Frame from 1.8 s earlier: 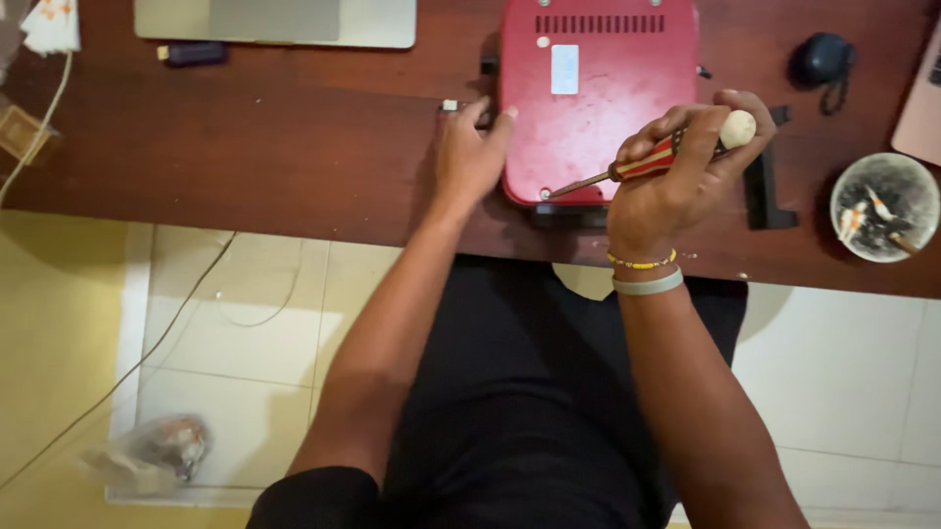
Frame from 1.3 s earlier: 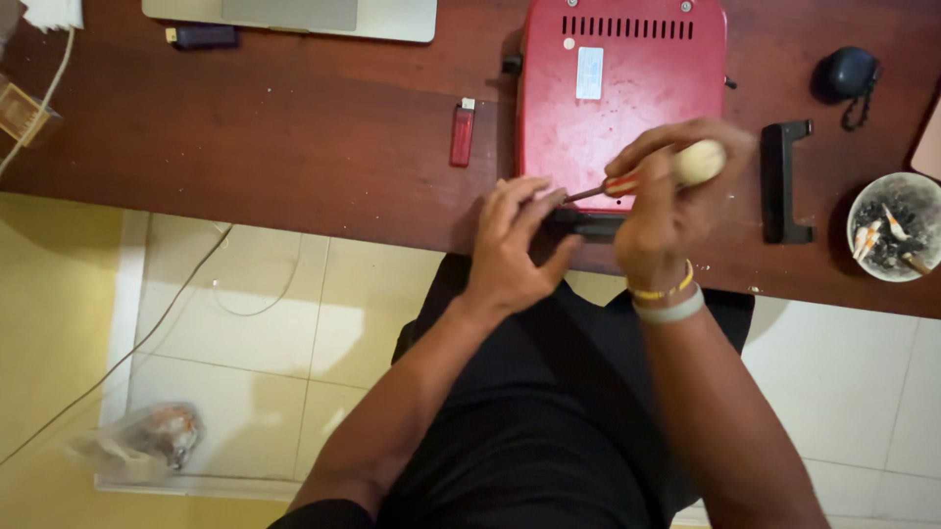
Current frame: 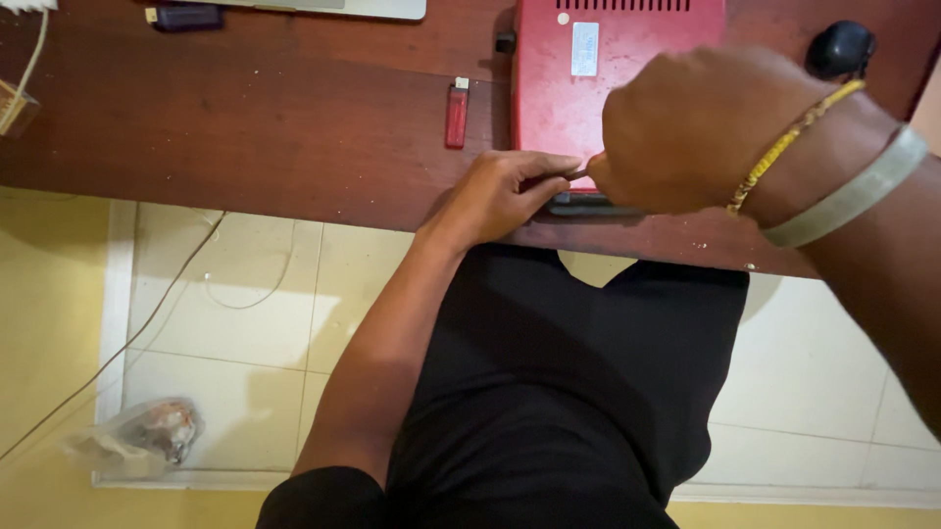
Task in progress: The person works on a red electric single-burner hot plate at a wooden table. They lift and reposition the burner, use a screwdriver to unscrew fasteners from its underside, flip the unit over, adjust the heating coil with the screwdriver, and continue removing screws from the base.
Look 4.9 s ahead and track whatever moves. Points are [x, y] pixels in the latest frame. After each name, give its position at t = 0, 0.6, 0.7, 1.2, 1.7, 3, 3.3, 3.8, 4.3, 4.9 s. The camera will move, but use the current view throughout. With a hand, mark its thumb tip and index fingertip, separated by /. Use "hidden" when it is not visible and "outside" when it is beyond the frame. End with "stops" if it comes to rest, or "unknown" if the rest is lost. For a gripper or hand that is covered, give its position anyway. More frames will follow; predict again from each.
red-handled screwdriver: [585, 172] [610, 267] [583, 267] [540, 242] [540, 237] [553, 243] stops
red electric hot plate: [603, 76] [624, 85] [623, 87] [590, 116] [592, 125] [601, 124] [603, 125] [604, 123] [615, 113] [621, 105]
left hand: [567, 182]/[580, 157] [535, 190]/[552, 157] [531, 180]/[547, 149] [492, 143]/[511, 115] [507, 154]/[526, 117] [524, 158]/[543, 121] [524, 157]/[544, 122] [529, 160]/[548, 124] [526, 161]/[547, 131] [532, 162]/[551, 135]
right hand: [612, 164]/[669, 161] [622, 283]/[604, 278] [596, 284]/[578, 281] [545, 256]/[531, 252] [552, 252]/[534, 246] [567, 257]/[551, 256] [565, 261]/[550, 258] [575, 256]/[542, 254] [561, 250]/[554, 245] [564, 255]/[544, 250]

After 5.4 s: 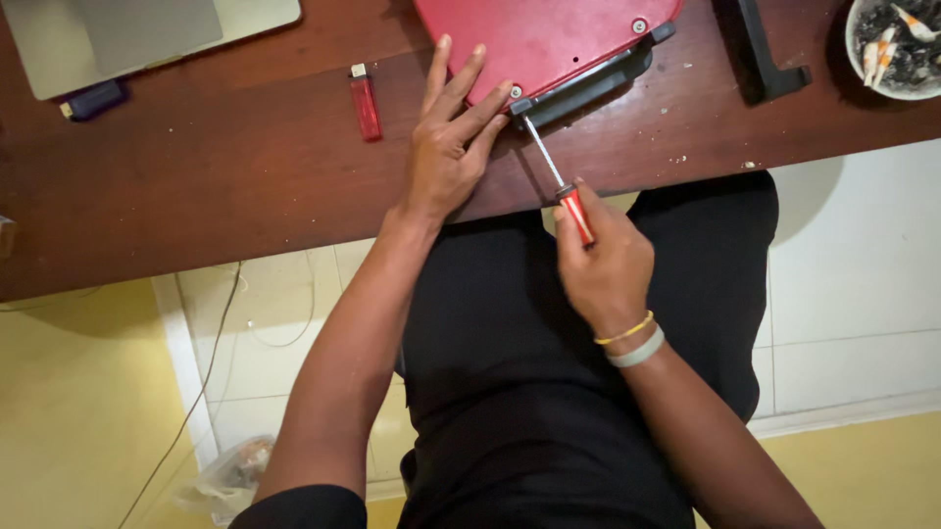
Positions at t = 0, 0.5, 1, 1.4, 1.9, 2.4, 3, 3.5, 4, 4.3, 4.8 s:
red electric hot plate: [541, 26] [543, 8] [540, 7] [542, 4] [545, 0] [545, 1] outside outside stops
left hand: [505, 121]/[512, 87] [520, 134]/[518, 93] [514, 131]/[518, 90] [519, 130]/[522, 94] [526, 132]/[529, 94] [526, 132]/[531, 95] [525, 132]/[528, 94] [522, 129]/[526, 91] [515, 131]/[518, 94] stops
right hand: [566, 210]/[580, 188] [589, 211]/[573, 220] [592, 211]/[559, 226] [573, 222]/[595, 218] [584, 221]/[573, 238] [595, 220]/[575, 236] [586, 214]/[569, 231] [590, 203]/[559, 230] [580, 207]/[550, 230] [565, 219]/[568, 231] [576, 209]/[558, 220]

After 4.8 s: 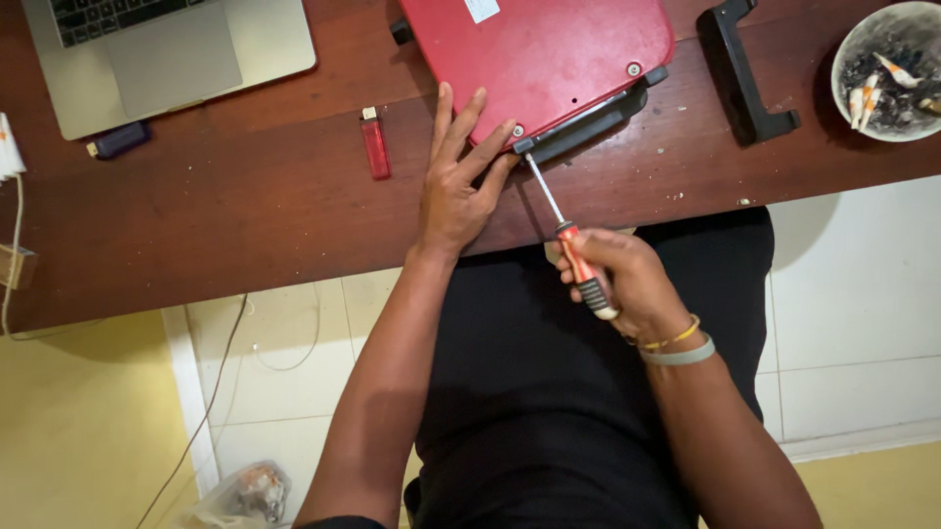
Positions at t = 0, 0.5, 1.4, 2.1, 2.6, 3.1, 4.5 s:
red-handled screwdriver: [566, 229] [560, 228] [564, 215] [569, 209] [557, 205] [556, 209] [580, 210]
red electric hot plate: [537, 46] [540, 33] [540, 33] [540, 33] [540, 33] [545, 23] [523, 15]
left hand: [515, 162]/[518, 127] [551, 199]/[537, 200] [558, 177]/[559, 189] [554, 165]/[562, 175] [549, 153]/[555, 170] [502, 80]/[453, 76] [527, 134]/[519, 136]
right hand: [578, 237]/[561, 247] [551, 245]/[566, 243] [596, 245]/[570, 249] [605, 245]/[565, 243] [550, 247]/[564, 228] [557, 234]/[559, 230] [588, 225]/[575, 224]

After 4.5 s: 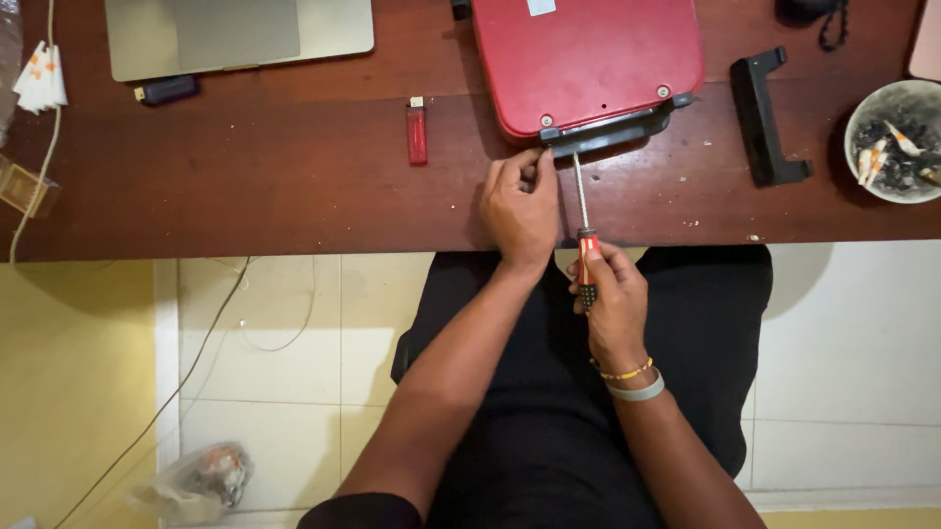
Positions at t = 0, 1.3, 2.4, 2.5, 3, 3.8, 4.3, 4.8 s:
red-handled screwdriver: [587, 234] [686, 156] outside [758, 1] [747, 57] [748, 7] [749, 92] [810, 128]
black plastic leg bracket: [763, 119] [763, 119] [753, 136] [757, 136] [752, 136] [733, 127] [723, 118] [781, 129]
left hand: [548, 153]/[539, 153] [623, 196]/[619, 175] [516, 164]/[499, 162] [521, 167]/[503, 167] [521, 171]/[502, 168] [521, 167]/[501, 166] [512, 164]/[493, 162] [489, 153]/[457, 129]
right hand: [592, 249]/[579, 247] [654, 175]/[647, 189] [737, 13]/[764, 14] [726, 11]/[767, 23] [739, 89]/[752, 75] [741, 26]/[763, 19] [686, 132]/[745, 145] [753, 170]/[783, 179]

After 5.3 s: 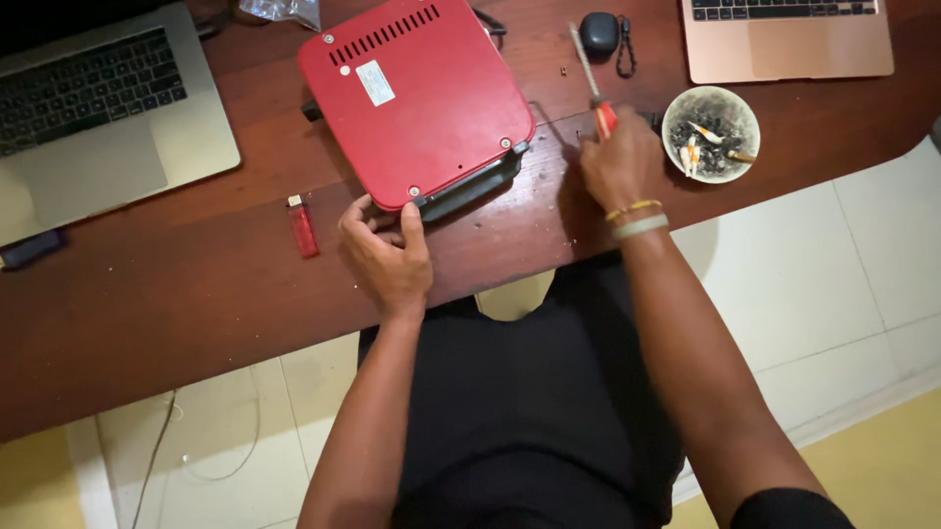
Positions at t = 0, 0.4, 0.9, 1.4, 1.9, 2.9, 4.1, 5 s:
red-handled screwdriver: [600, 103] [597, 65] [619, 28] [547, 247] [527, 230] [541, 216] [536, 219] [554, 224]
left hand: [411, 206]/[373, 197] [417, 206]/[379, 195] [437, 207]/[394, 200] [429, 205]/[392, 171] [411, 205]/[383, 171] [414, 203]/[401, 175] [492, 122]/[499, 84] [514, 135]/[522, 94]
right hand: [587, 139]/[610, 129] [571, 99]/[593, 96] [586, 50]/[607, 45] [559, 254]/[543, 261] [538, 237]/[519, 247] [544, 219]/[539, 232] [537, 230]/[541, 223] [561, 237]/[562, 231]

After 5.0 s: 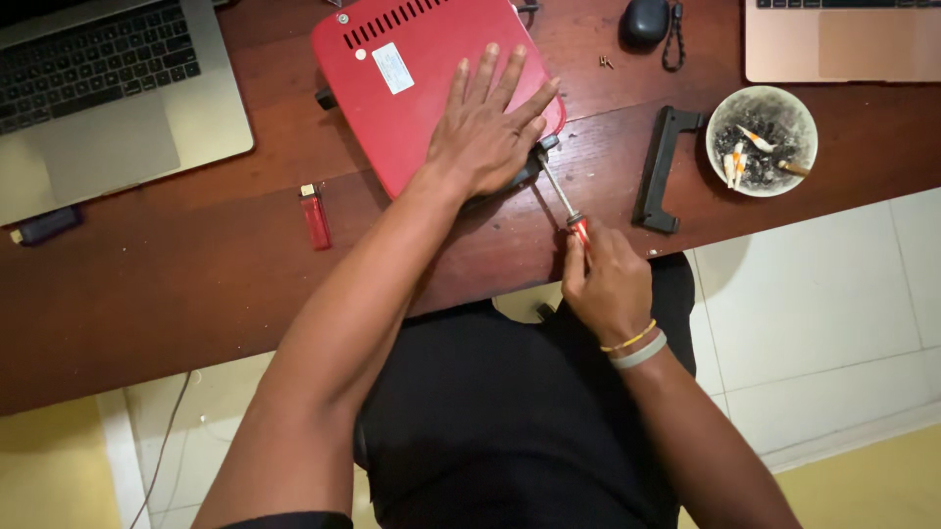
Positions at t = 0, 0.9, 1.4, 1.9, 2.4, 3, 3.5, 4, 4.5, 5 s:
left hand: [542, 123]/[554, 78] [545, 124]/[557, 78] [545, 119]/[557, 73] [539, 120]/[553, 73] [536, 119]/[548, 72] [543, 154]/[547, 108] [512, 163]/[543, 125] stops
right hand: [583, 235]/[584, 228] [582, 231]/[589, 227] [589, 227]/[603, 231] [570, 238]/[590, 241] [562, 231]/[590, 237] [557, 235]/[579, 238] [563, 237]/[577, 243] [564, 238]/[586, 240] [564, 234]/[588, 239] [559, 244]/[587, 245]

